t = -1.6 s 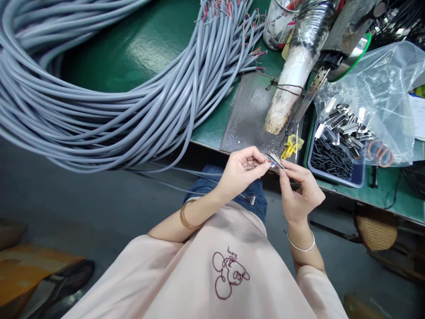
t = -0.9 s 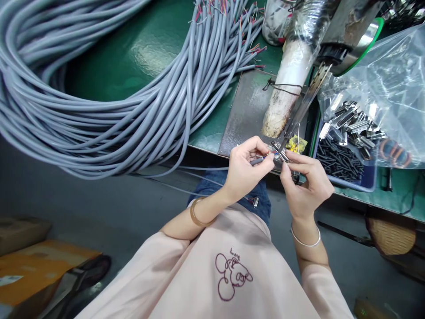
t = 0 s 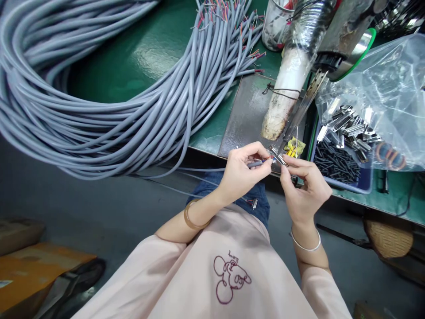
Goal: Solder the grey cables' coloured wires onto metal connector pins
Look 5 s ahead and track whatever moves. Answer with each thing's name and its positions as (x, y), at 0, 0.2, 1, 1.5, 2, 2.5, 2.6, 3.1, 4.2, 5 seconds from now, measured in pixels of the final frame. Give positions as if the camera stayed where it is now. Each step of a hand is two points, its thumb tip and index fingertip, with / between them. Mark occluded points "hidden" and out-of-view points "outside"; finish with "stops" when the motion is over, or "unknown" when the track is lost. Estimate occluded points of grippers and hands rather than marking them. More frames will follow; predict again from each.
grey cable with metal connector: (277, 157) (278, 156) (277, 160) (279, 179) (276, 179) (281, 181) (281, 179) (271, 186) (276, 179) (276, 176)
thin solder wire: (297, 140) (297, 139) (297, 142) (316, 158) (300, 158) (306, 155) (305, 152) (313, 150) (304, 147) (311, 158)
left hand: (273, 162)/(268, 165) (273, 160)/(269, 164) (273, 165)/(271, 168) (271, 184)/(273, 179) (268, 186)/(274, 180) (267, 185)/(274, 184) (268, 184)/(273, 182) (262, 183)/(258, 180) (274, 183)/(266, 181) (276, 182)/(270, 179)
right hand: (282, 168)/(284, 172) (282, 167)/(283, 172) (281, 172)/(283, 177) (324, 185)/(326, 177) (269, 196)/(263, 185) (269, 194)/(268, 185) (270, 191)/(269, 184) (309, 185)/(310, 172) (282, 178)/(279, 168) (279, 187)/(277, 176)

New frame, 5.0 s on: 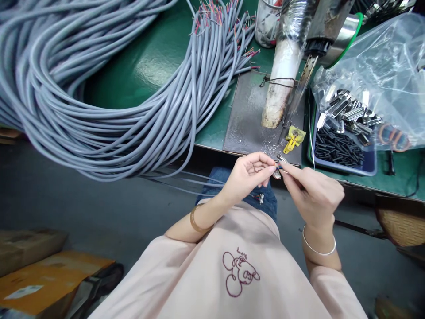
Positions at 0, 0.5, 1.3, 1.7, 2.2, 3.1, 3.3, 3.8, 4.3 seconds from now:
grey cable with metal connector: (280, 163) (278, 163) (279, 146) (278, 142) stops
thin solder wire: (311, 142) (315, 146) (301, 127) (301, 123) (298, 124) stops
left hand: (280, 168)/(274, 167) (278, 165)/(269, 162) (273, 153)/(271, 153) (272, 150)/(271, 151) (271, 150)/(269, 151) (272, 150)/(270, 150) (275, 149)/(272, 147) (273, 151)/(273, 154) (272, 151)/(273, 152)
right hand: (284, 174)/(281, 163) (339, 176)/(355, 166) (284, 158)/(287, 161) (284, 153)/(286, 156) (282, 154)/(285, 159) (281, 153)/(284, 158) (284, 152)/(286, 158) (282, 154)/(283, 157) (280, 155)/(282, 159)

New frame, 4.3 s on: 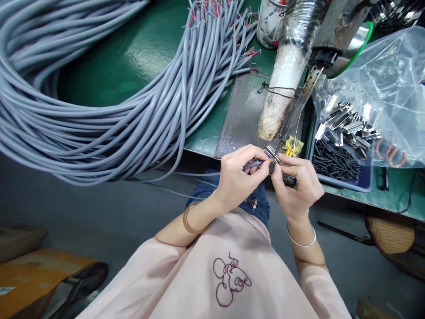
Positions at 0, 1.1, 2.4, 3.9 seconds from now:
grey cable with metal connector: (272, 155) (270, 158) (267, 182) (270, 173)
thin solder wire: (296, 136) (296, 137) (291, 151) (301, 158)
left hand: (267, 163)/(268, 164) (266, 164)/(265, 165) (263, 179)/(264, 177) (265, 174)/(261, 174)
right hand: (275, 167)/(277, 172) (272, 170)/(275, 175) (278, 177)/(284, 180) (294, 188)/(300, 185)

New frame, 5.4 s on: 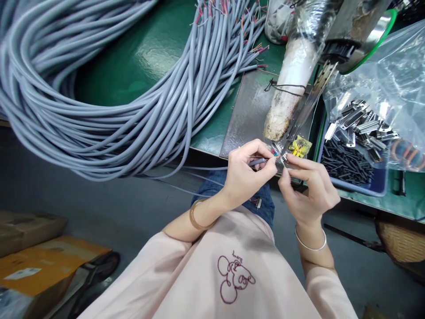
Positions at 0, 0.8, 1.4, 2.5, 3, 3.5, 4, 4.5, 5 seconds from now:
grey cable with metal connector: (279, 154) (279, 152) (276, 153) (276, 155) (285, 187) (286, 190) (272, 199) (283, 201) (278, 195)
thin solder wire: hidden hidden hidden (302, 135) (322, 149) (319, 158) (307, 160) (326, 114) (316, 145)
left hand: (274, 160)/(272, 165) (276, 163)/(276, 169) (273, 163)/(274, 169) (272, 165)/(274, 171) (280, 192)/(277, 183) (272, 197)/(269, 184) (276, 208)/(276, 187) (283, 201)/(280, 201) (282, 189)/(277, 191)
right hand: (283, 169)/(285, 174) (285, 167)/(286, 169) (284, 169)/(285, 173) (281, 169)/(283, 173) (291, 188)/(296, 193) (313, 191)/(310, 192) (279, 199)/(277, 201) (340, 156)/(339, 157) (312, 185)/(306, 180)

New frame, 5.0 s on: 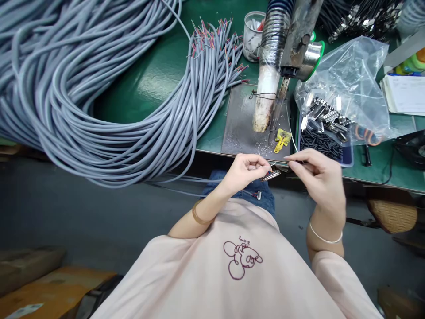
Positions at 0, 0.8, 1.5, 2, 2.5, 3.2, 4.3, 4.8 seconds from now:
grey cable with metal connector: (270, 175) (275, 167) (275, 161) (271, 158) (270, 160) (265, 151) (267, 142) (267, 142)
thin solder wire: (290, 131) (287, 126) (284, 130) (285, 130) (286, 135) (288, 138) (283, 121) (284, 120)
left hand: (272, 169)/(270, 173) (270, 163)/(271, 162) (273, 166)/(268, 170) (267, 162)/(265, 159) (273, 171)/(268, 169) (266, 156)/(261, 160) (266, 145)/(264, 149) (267, 146)/(263, 150)
right hand: (292, 160)/(289, 159) (281, 163)/(282, 153) (282, 157)/(279, 151) (279, 167)/(279, 167) (279, 163)/(283, 166) (297, 160)/(299, 155) (275, 150)/(276, 152) (274, 150)/(273, 151)

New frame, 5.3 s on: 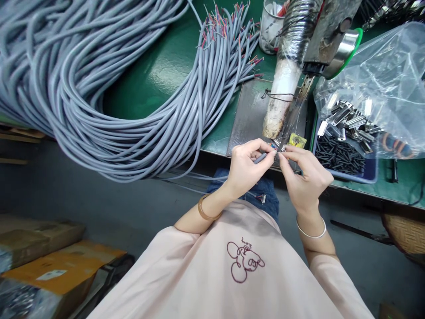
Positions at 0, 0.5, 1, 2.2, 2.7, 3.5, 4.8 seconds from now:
grey cable with metal connector: (277, 147) (276, 151) (276, 157) (275, 154) (276, 148) stops
thin solder wire: (298, 124) (300, 130) (306, 148) (302, 133) (301, 128) stops
left hand: (276, 152)/(274, 156) (273, 157)/(274, 162) (276, 160)/(271, 162) (275, 161)/(266, 162) (274, 155)/(268, 158) stops
right hand: (283, 157)/(280, 156) (282, 163)/(280, 163) (315, 173)/(324, 165) (284, 165)/(286, 166) (284, 161)/(286, 162) (282, 159)/(283, 162) (282, 160)/(282, 163)

